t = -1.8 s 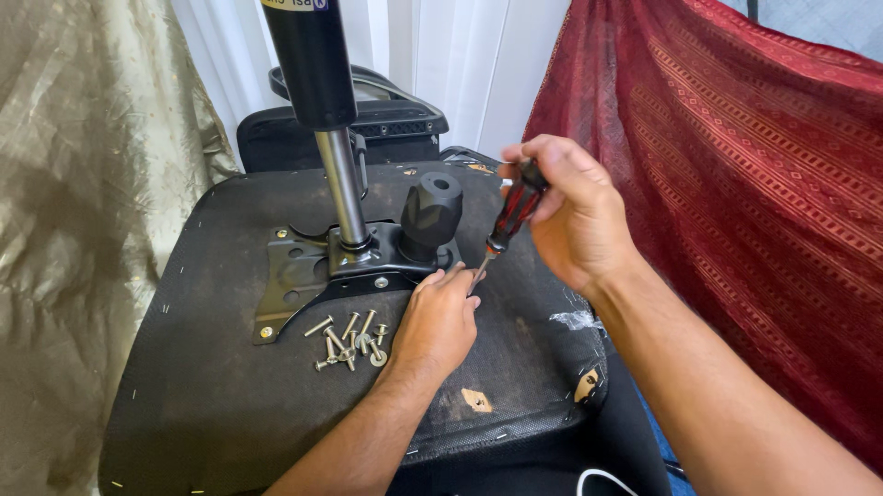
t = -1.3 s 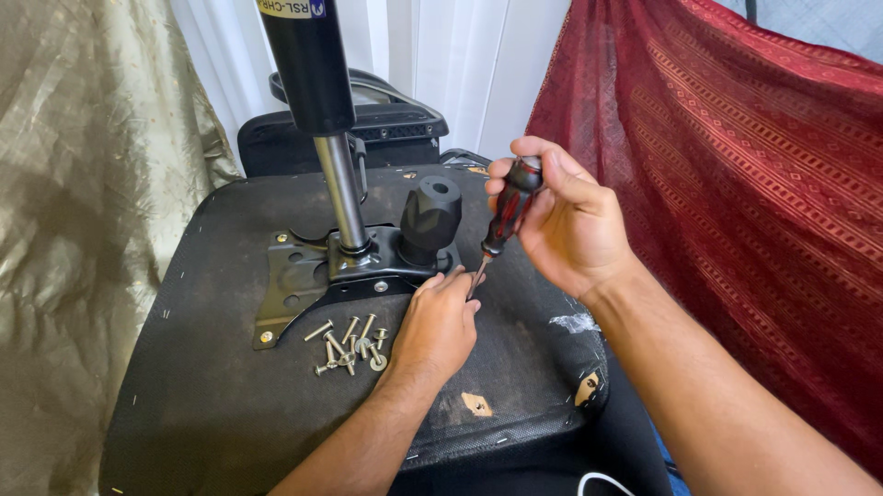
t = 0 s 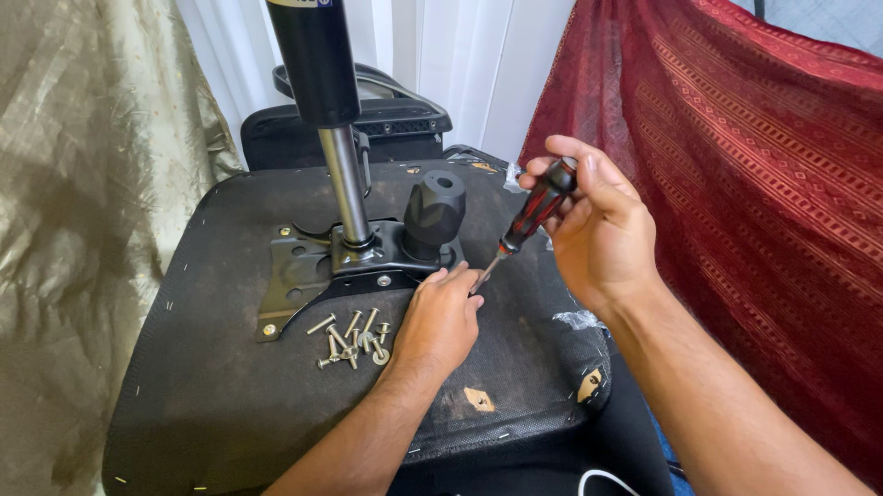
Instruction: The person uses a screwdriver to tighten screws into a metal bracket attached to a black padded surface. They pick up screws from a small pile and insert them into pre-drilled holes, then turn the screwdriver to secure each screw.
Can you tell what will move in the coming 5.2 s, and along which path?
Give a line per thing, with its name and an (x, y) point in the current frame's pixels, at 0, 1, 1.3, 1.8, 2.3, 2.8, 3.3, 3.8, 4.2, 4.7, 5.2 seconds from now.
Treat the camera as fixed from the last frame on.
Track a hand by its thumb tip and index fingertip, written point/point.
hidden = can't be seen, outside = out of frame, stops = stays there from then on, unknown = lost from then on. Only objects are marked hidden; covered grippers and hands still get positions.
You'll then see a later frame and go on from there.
red and black screwdriver: (527, 223) (519, 224) (518, 222) (519, 224) (515, 225) (507, 225) stops
right hand: (590, 153)/(554, 144) (547, 170)/(540, 150) (573, 162)/(539, 140) (564, 165)/(549, 137) (541, 172)/(536, 144) (534, 173)/(522, 145) (546, 161)/(514, 137) (542, 159)/(518, 139) (531, 162)/(522, 152) (560, 150)/(523, 141) (540, 155)/(515, 142)

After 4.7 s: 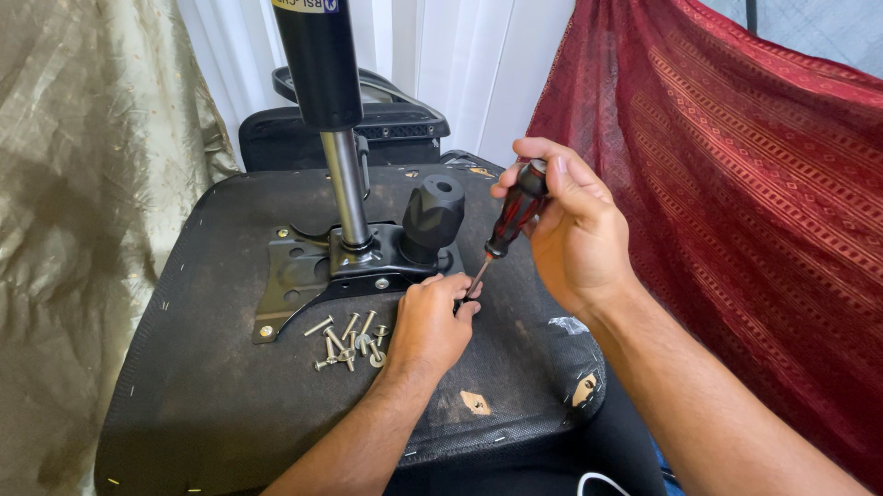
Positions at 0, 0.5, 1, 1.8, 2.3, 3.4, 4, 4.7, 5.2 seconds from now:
right hand: (559, 157)/(523, 147) (540, 161)/(515, 148) (530, 166)/(515, 159) (549, 158)/(519, 148) (532, 165)/(518, 143) (546, 159)/(522, 147) stops

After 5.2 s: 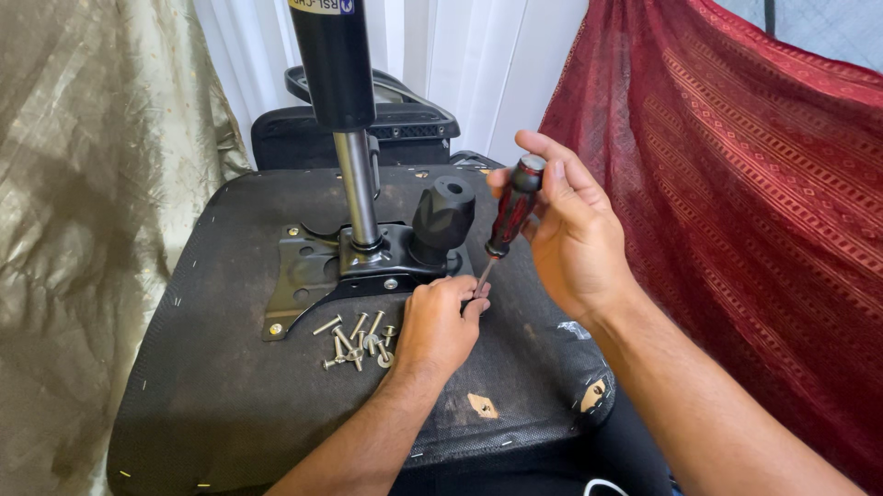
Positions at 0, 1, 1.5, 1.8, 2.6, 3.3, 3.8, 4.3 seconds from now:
right hand: (557, 160)/(523, 139) (528, 169)/(509, 146) (526, 163)/(515, 138) (541, 156)/(514, 146) (516, 165)/(514, 152) (518, 167)/(510, 148) (508, 177)/(508, 159) (526, 169)/(511, 159)

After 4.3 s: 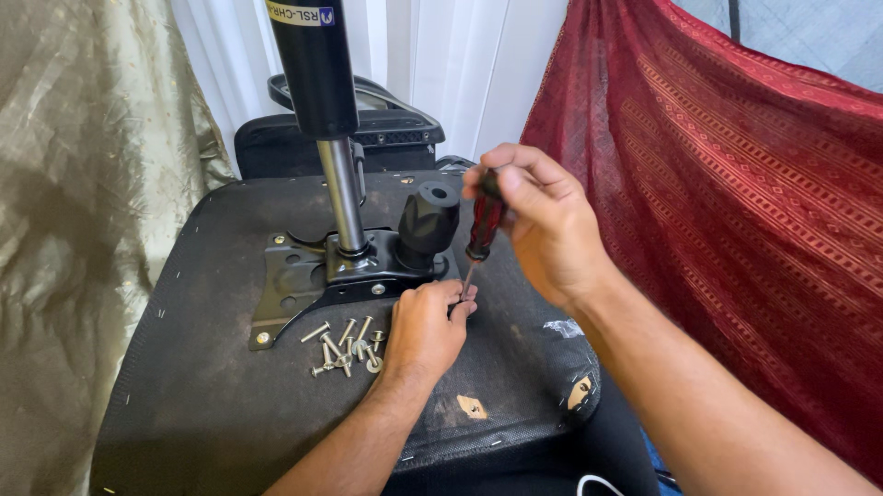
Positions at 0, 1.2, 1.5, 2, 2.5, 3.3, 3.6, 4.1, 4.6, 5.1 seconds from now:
right hand: (507, 174)/(493, 164) (539, 164)/(516, 157) (503, 173)/(502, 155) (508, 165)/(512, 153) (539, 162)/(511, 152) (547, 160)/(517, 149) (514, 172)/(509, 161) (514, 166)/(494, 157) (506, 165)/(476, 159) (517, 164)/(484, 154)

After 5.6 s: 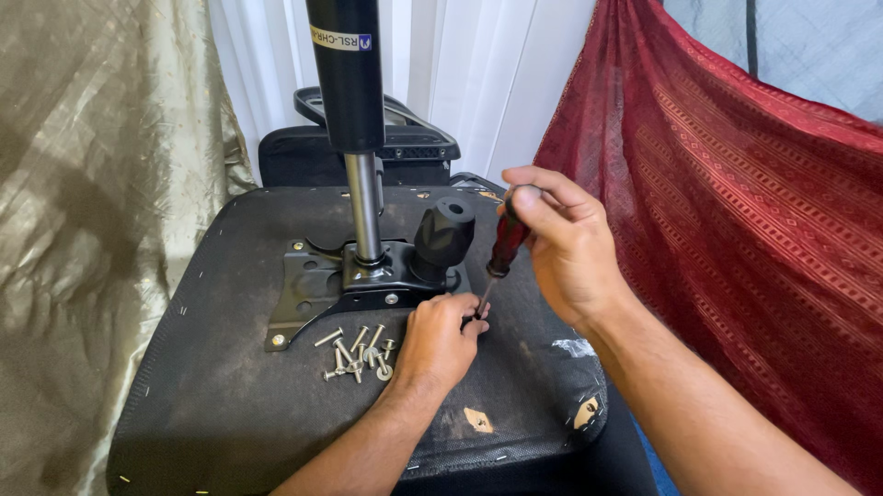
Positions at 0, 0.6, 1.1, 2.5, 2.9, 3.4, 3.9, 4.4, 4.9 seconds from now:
red and black screwdriver: (505, 248) (539, 239) (498, 238) (287, 257) (274, 255) (277, 263) (287, 263) (276, 264) (275, 268)
silver screw: hidden (459, 328) (439, 321) stops
brass-toned screw: (277, 339) (277, 339) hidden (303, 333) stops
left hand: (483, 322)/(483, 310) (471, 332)/(463, 311) (376, 300)/(370, 274) (298, 325)/(303, 307) (297, 337)/(306, 298) (299, 329)/(308, 312) (298, 326)/(304, 308) (301, 333)/(301, 314) (299, 330)/(296, 316)
right hand: (522, 195)/(510, 177) (610, 164)/(584, 152) (560, 165)/(521, 156) (251, 207)/(247, 175) (241, 227)/(233, 180) (248, 240)/(230, 201) (258, 227)/(253, 196) (253, 228)/(225, 199) (234, 228)/(226, 202)

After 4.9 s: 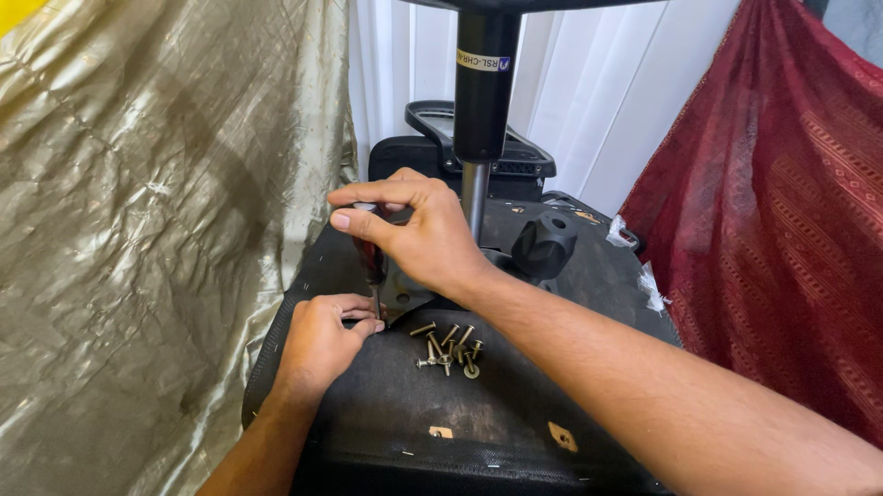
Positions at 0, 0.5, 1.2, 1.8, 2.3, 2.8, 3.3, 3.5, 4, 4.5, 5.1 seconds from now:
red and black screwdriver: (371, 262) (360, 265) (377, 254) (384, 253) (385, 250) (381, 250) (378, 252) (380, 251) (382, 250) (386, 247) (380, 252)
left hand: (376, 321)/(374, 307) (383, 323)/(382, 305) (382, 321)/(388, 292) stops
right hand: (341, 223)/(337, 199) (340, 225)/(311, 207) (370, 202)/(348, 188) (368, 208)/(357, 188) (370, 199)/(362, 189) (384, 189)/(357, 182) (369, 202)/(349, 186) (385, 187)/(360, 187) (373, 197)/(356, 182) (369, 197)/(364, 185) (363, 199)/(353, 186)

